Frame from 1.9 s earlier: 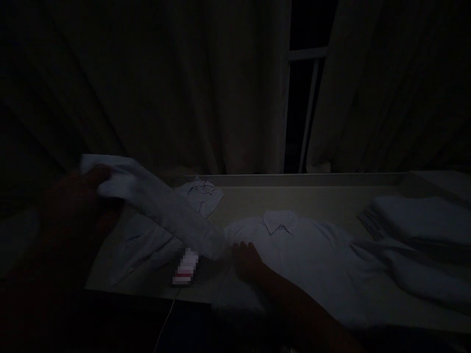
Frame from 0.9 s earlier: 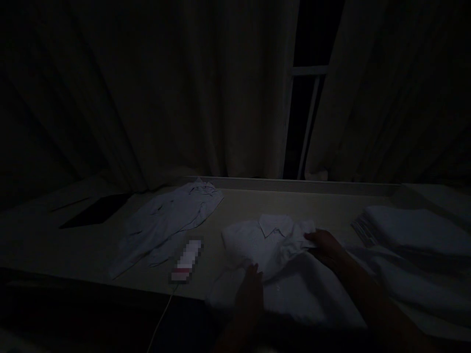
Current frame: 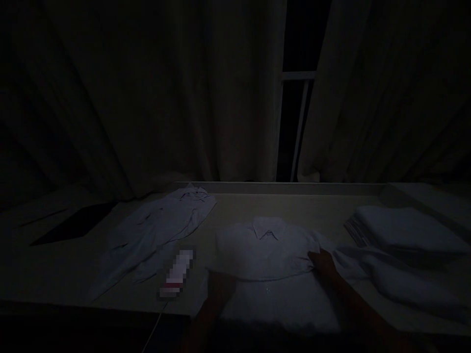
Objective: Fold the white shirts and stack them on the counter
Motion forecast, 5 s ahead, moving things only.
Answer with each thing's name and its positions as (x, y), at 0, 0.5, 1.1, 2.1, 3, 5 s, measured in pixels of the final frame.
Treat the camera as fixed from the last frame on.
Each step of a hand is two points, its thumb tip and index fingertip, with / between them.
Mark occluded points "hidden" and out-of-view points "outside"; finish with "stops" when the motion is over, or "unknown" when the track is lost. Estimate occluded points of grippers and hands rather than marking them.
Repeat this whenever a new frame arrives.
white collared button-up shirt: (269, 275) (267, 270) (265, 277) (265, 274) (261, 277) (271, 265)
left hand: (235, 273)/(234, 261) (231, 267)/(230, 256) (232, 270)/(232, 263) (226, 268)/(219, 264) (205, 257)/(206, 252) (219, 251)/(216, 251)
right hand: (311, 258)/(312, 262) (311, 249)/(311, 249) (305, 249)/(307, 236) (228, 234)/(229, 225) (220, 223)/(223, 222) (306, 233)/(305, 229)

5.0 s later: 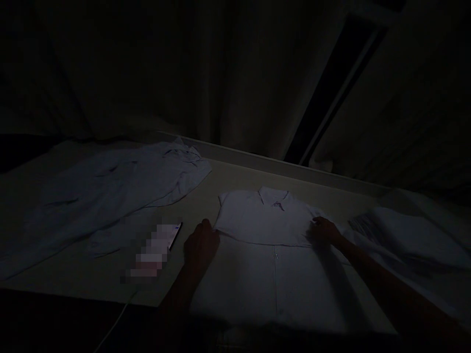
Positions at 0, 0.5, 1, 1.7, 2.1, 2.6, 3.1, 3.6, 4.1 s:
white collared button-up shirt: (276, 255) (274, 254) (276, 256) (275, 262) (273, 264) (274, 264) (271, 265) (273, 268) (271, 256)
left hand: (215, 231)/(211, 230) (214, 230)/(210, 231) (214, 231)/(210, 231) (213, 235)/(211, 227) (208, 237)/(212, 230) (228, 246)/(220, 228) (231, 248)/(219, 229) (230, 277)/(211, 254) (229, 276)/(208, 254)

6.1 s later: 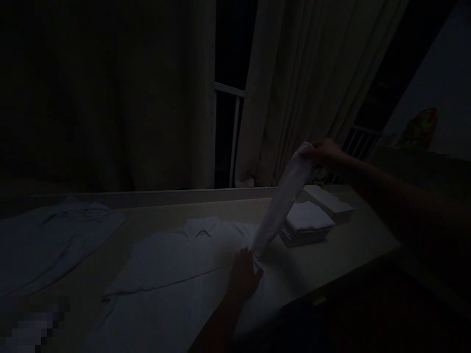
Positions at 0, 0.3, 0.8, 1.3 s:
left hand: (260, 271)/(252, 252) (255, 263)/(246, 247) (136, 258)/(148, 257) unknown
right hand: (295, 153)/(297, 155) (250, 159)/(255, 160) (213, 234)/(216, 227) (258, 265)/(262, 250)

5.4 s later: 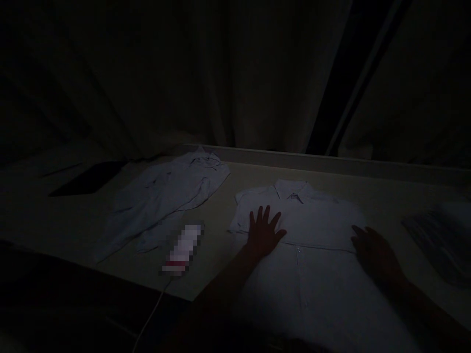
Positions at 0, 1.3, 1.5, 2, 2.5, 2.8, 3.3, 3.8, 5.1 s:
white collared button-up shirt: (298, 257) (316, 246) (319, 247) (313, 259) (306, 258) (306, 263) (309, 269) (311, 270) (306, 269)
left hand: (287, 230)/(281, 212) (327, 190)/(321, 190) (332, 189)/(327, 187) (257, 229)/(257, 217) (248, 240)/(246, 224) (237, 242)/(232, 230) (231, 284)/(223, 277) (229, 289)/(220, 280) unknown

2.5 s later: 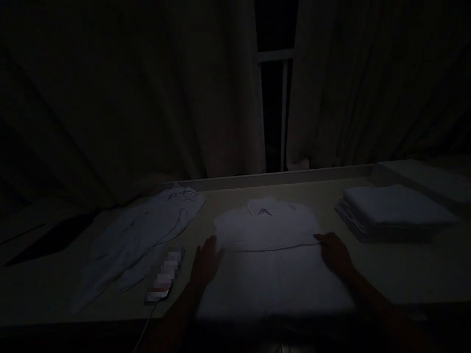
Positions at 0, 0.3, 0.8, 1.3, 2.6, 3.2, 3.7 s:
white collared button-up shirt: (269, 255) (266, 258) (269, 262) (270, 262) (267, 263) (271, 262) (272, 265)
left hand: (221, 253)/(219, 241) (211, 257)/(207, 249) (209, 293)/(203, 292) (208, 298)/(200, 295) unknown
right hand: (325, 245)/(315, 235) (329, 259)/(326, 242) (346, 288)/(349, 279) (346, 293)/(351, 288) (352, 297)/(352, 291) (348, 294)/(351, 288) (349, 295)/(352, 289)

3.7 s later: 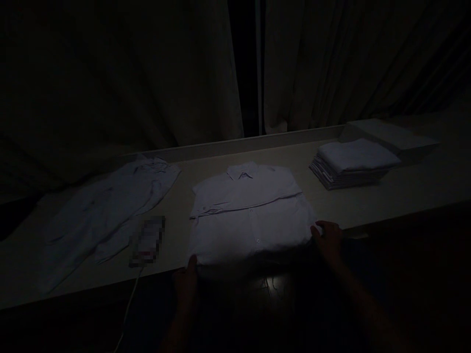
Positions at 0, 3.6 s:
white collared button-up shirt: (251, 216) (259, 248)
left hand: (197, 255)/(198, 268) outside/(258, 349)
right hand: (313, 226)/(316, 223) (278, 333)/(278, 327)

